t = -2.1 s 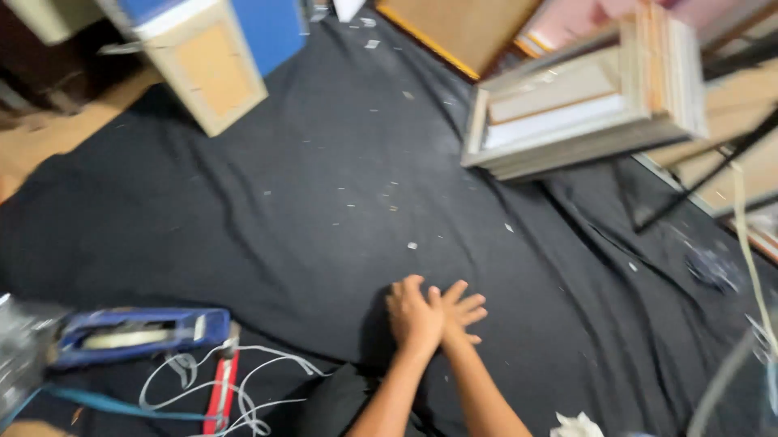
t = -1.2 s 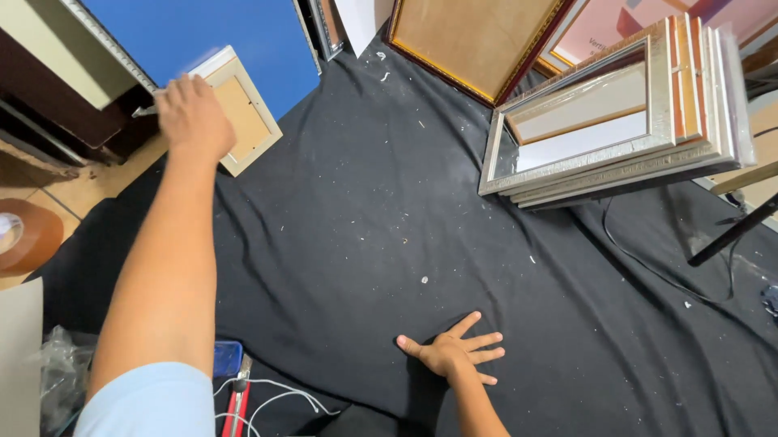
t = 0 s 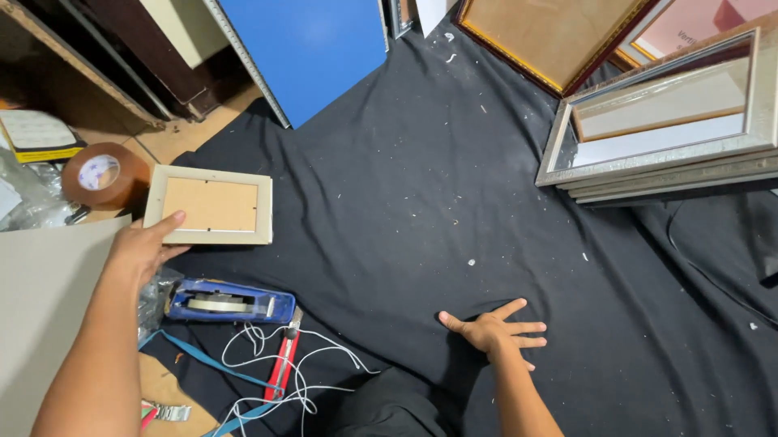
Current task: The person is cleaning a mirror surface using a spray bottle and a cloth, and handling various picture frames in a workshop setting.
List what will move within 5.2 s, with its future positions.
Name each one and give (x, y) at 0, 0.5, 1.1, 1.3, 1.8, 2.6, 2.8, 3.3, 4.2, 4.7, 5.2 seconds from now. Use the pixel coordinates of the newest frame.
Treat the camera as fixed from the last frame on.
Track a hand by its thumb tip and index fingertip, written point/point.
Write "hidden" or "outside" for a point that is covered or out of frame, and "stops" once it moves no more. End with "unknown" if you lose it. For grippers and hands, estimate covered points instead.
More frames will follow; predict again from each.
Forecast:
small beige and white picture frame stack: (210, 206) (219, 217) (235, 219) stops
rectangular mirror with blue back: (310, 42) (310, 42) (310, 42) (310, 42) outside outside outside outside (429, 57) (539, 324) (551, 393)
left hand: (179, 217)/(178, 222) (189, 233)/(174, 237) outside outside outside outside outside outside (340, 25)/(322, 23) (439, 324)/(430, 318) (465, 398)/(467, 376)
right hand: (442, 313)/(522, 308) (446, 313)/(526, 309) (445, 312)/(524, 310) (444, 309)/(523, 307) (442, 310)/(519, 308) (442, 308)/(519, 307) (441, 309)/(518, 306) (443, 309)/(520, 306) (452, 306)/(521, 300) outside outside

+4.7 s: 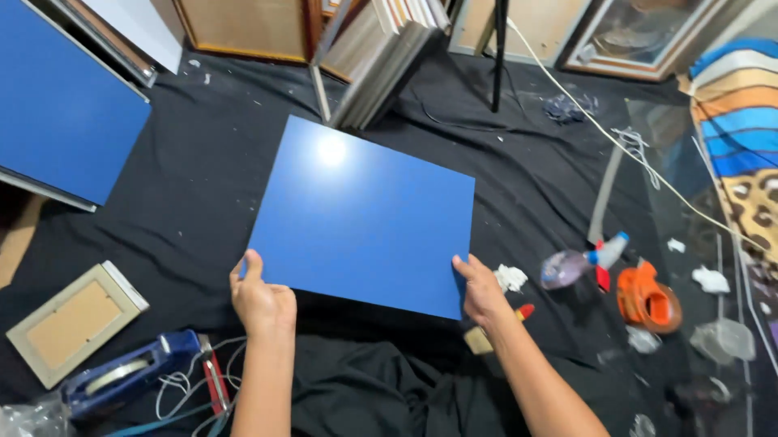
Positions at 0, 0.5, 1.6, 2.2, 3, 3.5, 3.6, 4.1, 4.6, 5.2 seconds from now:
rectangular mirror with blue back: (365, 218) (399, 256) (405, 251) (401, 253) (404, 258) (405, 243) (409, 243) (418, 247) stops
spray bottle with blue and white nozzle: (576, 263) (576, 263) (576, 263) (576, 263) (576, 263) (576, 263) (576, 263) (603, 275) (556, 294) (516, 288)
left hand: (245, 249)/(244, 252) (281, 274)/(277, 263) (315, 238)/(305, 233) (323, 246)/(320, 254) (283, 241)/(320, 250) (413, 281)/(419, 272) (419, 284)/(420, 274) (435, 294)/(428, 281) (432, 298)/(429, 289) (438, 303)/(430, 290)
right hand: (455, 255)/(451, 249) (508, 276)/(508, 244) (512, 265)/(504, 259) (479, 257)/(481, 273) (496, 269)/(496, 254) (509, 256)/(502, 248) (532, 257)/(526, 250) (597, 246)/(668, 249) (523, 267)/(535, 249) (475, 247)/(478, 256)

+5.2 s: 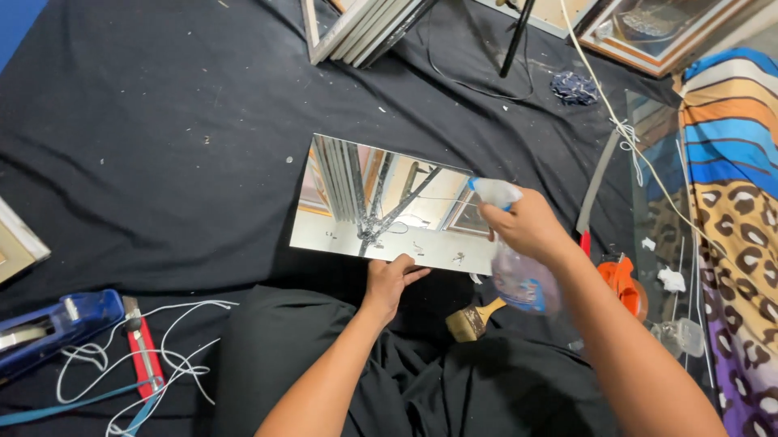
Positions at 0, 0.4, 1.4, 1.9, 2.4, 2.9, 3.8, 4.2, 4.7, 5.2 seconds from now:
spray bottle with blue and white nozzle: (520, 261) (567, 255) stops
crumpled white wiping cloth: (477, 278) (477, 278) (492, 274) (431, 248) (416, 233) (309, 229) (433, 191) (327, 182) (421, 165) (427, 157)
left hand: (411, 266)/(400, 251) (409, 261)/(403, 245) (411, 248)/(402, 236) (407, 247)/(403, 243) (410, 248)/(410, 255) (414, 253)/(409, 265) (418, 256)/(427, 268) (416, 270)/(416, 279) (417, 261)/(426, 276) (417, 258)/(430, 268)
right hand: (483, 213)/(481, 223) (576, 222)/(585, 227) (488, 279)/(485, 261) (444, 242)/(440, 237) (433, 231)/(433, 226) (331, 228)/(330, 229) (438, 203)/(440, 203) (344, 191)/(343, 197) (427, 188)/(431, 188) (442, 177)/(440, 180)

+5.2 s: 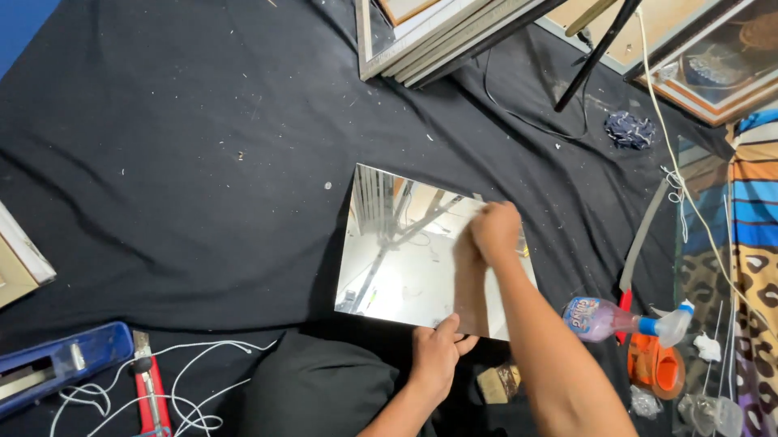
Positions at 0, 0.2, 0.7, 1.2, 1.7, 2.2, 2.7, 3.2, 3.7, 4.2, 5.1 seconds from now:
rectangular mirror with blue back: (433, 255) (436, 256) (428, 252) (426, 253) (421, 253) (426, 249) (425, 254) (444, 270) (443, 274) (441, 259) (437, 253)
crumpled white wiping cloth: (478, 205) (457, 200) (472, 204) (362, 180) (337, 240) (333, 270) (497, 275) (532, 316) (505, 329) (433, 300) (484, 260)
left hand: (454, 317)/(465, 328) (453, 319)/(465, 329) (448, 314)/(455, 333) (448, 319)/(450, 334) (446, 314)/(457, 325) (439, 312)/(446, 318) (434, 305)/(454, 304) (439, 300)/(456, 297) (435, 298)/(443, 297) (434, 296)/(442, 292) (449, 317)/(447, 340)
right hand: (479, 216)/(475, 217) (453, 214)/(454, 218) (473, 212)/(471, 213) (373, 189)/(367, 187) (349, 241)/(352, 242) (337, 282)/(344, 287) (489, 278)/(492, 276) (525, 323)/(521, 316) (507, 335)/(502, 331) (446, 308)/(439, 302) (481, 277)/(481, 279)

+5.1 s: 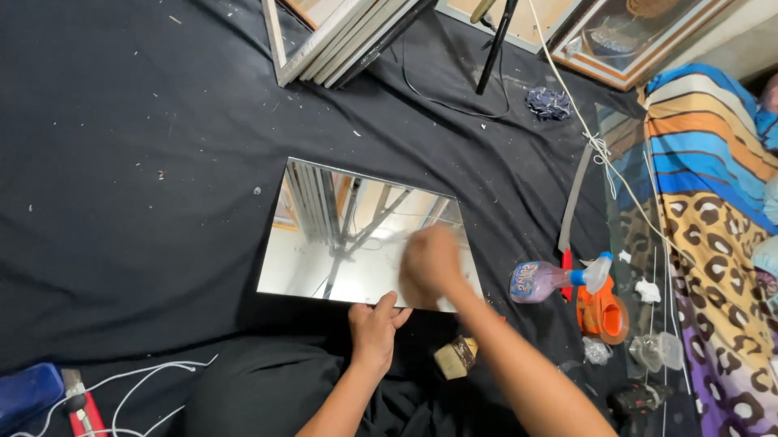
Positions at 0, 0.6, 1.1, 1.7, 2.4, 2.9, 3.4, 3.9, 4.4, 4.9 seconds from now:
crumpled white wiping cloth: (419, 237) (402, 250) (397, 276) (400, 277) (390, 283) (391, 284) (393, 279) (386, 275) (395, 267) (415, 258)
left hand: (390, 294)/(390, 316) (367, 286)/(386, 284) (375, 276)/(373, 274) (269, 264)/(220, 222) (291, 289)/(276, 235) (315, 305)/(292, 239) (327, 310)/(294, 238) (326, 312)/(297, 241) (311, 305)/(268, 302) (367, 274)/(361, 265)
right hand: (418, 253)/(420, 255) (410, 264)/(404, 260) (407, 304)/(389, 276) (408, 299)/(394, 275) (401, 308)/(384, 283) (396, 315)/(387, 285) (390, 280)/(400, 265) (391, 310)/(383, 279) (395, 297)/(392, 268) (412, 274)/(410, 261)

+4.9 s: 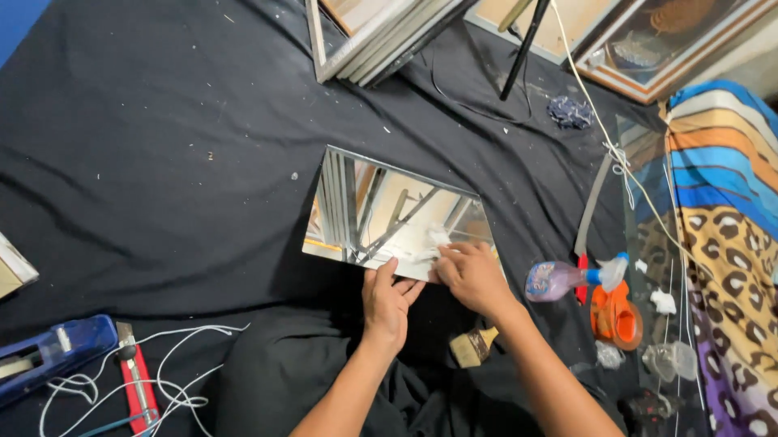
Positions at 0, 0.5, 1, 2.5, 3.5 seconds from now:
crumpled white wiping cloth: (439, 245) (432, 238) (447, 242) (362, 179) (376, 166)
left hand: (394, 252)/(387, 247) (387, 249)/(388, 253) (400, 268)/(390, 261) (404, 271)/(409, 289) (402, 274)/(410, 284)
right hand: (435, 259)/(433, 249) (437, 258)/(434, 257) (450, 269)/(447, 270) (369, 198)/(371, 202) (386, 178)/(385, 177)

